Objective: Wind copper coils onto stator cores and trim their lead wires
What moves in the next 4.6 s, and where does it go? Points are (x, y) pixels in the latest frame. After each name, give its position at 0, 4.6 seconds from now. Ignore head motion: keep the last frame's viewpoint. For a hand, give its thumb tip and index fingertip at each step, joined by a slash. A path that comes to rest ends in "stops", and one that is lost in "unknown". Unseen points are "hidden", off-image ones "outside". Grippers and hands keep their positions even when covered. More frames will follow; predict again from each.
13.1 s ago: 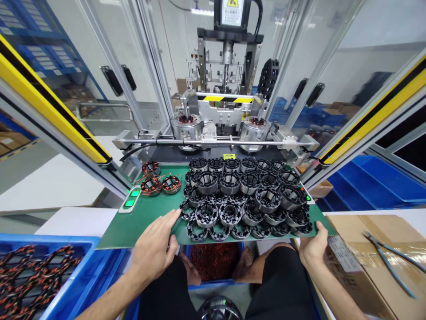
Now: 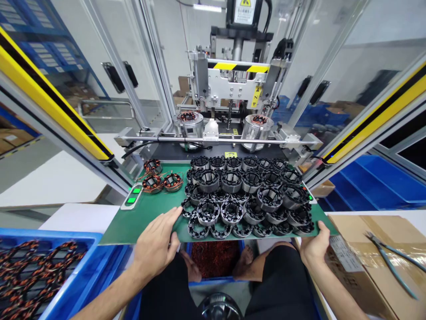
blue-handled cutting pliers: (388, 256) (353, 161)
right hand: (318, 220)/(314, 215) (355, 179)/(341, 172)

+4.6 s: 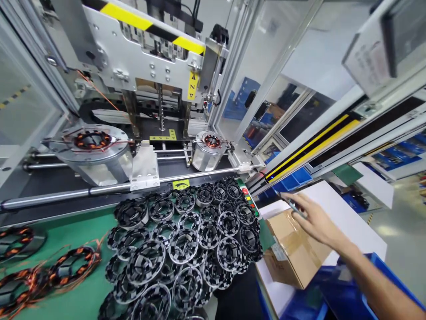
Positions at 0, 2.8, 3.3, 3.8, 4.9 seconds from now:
blue-handled cutting pliers: (293, 204) (84, 132) (282, 205) (300, 237) (307, 252)
right hand: (290, 210)/(280, 199) (98, 134)/(117, 129) (283, 220)/(270, 197) (299, 246)/(298, 235) (214, 166)/(214, 157)

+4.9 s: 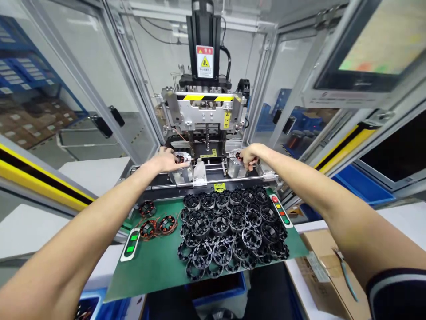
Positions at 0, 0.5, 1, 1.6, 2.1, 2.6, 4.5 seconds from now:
copper-wound stator: (180, 159) (168, 133) (139, 276) (144, 254) (146, 250) stops
copper-wound stator: (242, 156) (242, 157) (237, 141) (163, 266) (166, 246) stops
bare black and steel stator core: hidden hidden hidden hidden hidden (234, 227) (246, 150)
bare black and steel stator core: hidden hidden hidden hidden hidden (198, 234) outside
left hand: (191, 165)/(178, 166) (178, 144)/(160, 143) (150, 284)/(128, 288) (143, 266)/(147, 254) outside/(117, 308) (207, 237)/(204, 227) outside/(167, 304)
right hand: (244, 175)/(245, 168) (229, 162)/(239, 159) (229, 143)/(247, 155) (169, 272)/(172, 268) (228, 231)/(225, 221) (228, 234)/(223, 226) (246, 161)/(241, 149)

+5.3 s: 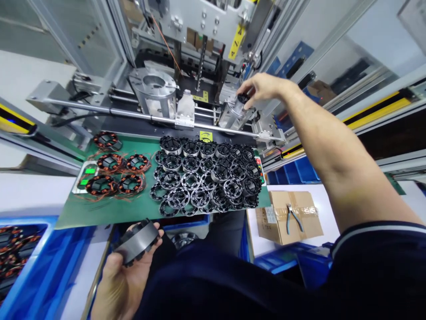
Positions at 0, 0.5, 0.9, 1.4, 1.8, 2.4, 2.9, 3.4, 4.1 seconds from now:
bare black and steel stator core: (244, 97) (237, 107) (238, 106) (238, 106) (238, 106) (238, 106) hidden hidden (230, 94)
bare black and steel stator core: (137, 243) (154, 226) (180, 220) (183, 150) (175, 64) (169, 68) (158, 81) (154, 80) (159, 87)
left hand: (121, 247)/(137, 228) (126, 226)/(142, 216) (123, 245)/(159, 219) (71, 219)/(57, 210) (65, 200)/(64, 189) (78, 194)/(53, 188) (72, 195)/(59, 189) (65, 196)/(73, 189) (61, 201)/(76, 199)
right hand: (238, 104)/(241, 97) (230, 127)/(238, 102) (160, 226)/(147, 213) (144, 186)/(132, 148) (151, 84)/(151, 56) (152, 90)/(151, 70) (85, 43)/(115, 64) (84, 38)/(109, 63) (221, 89)/(221, 99)

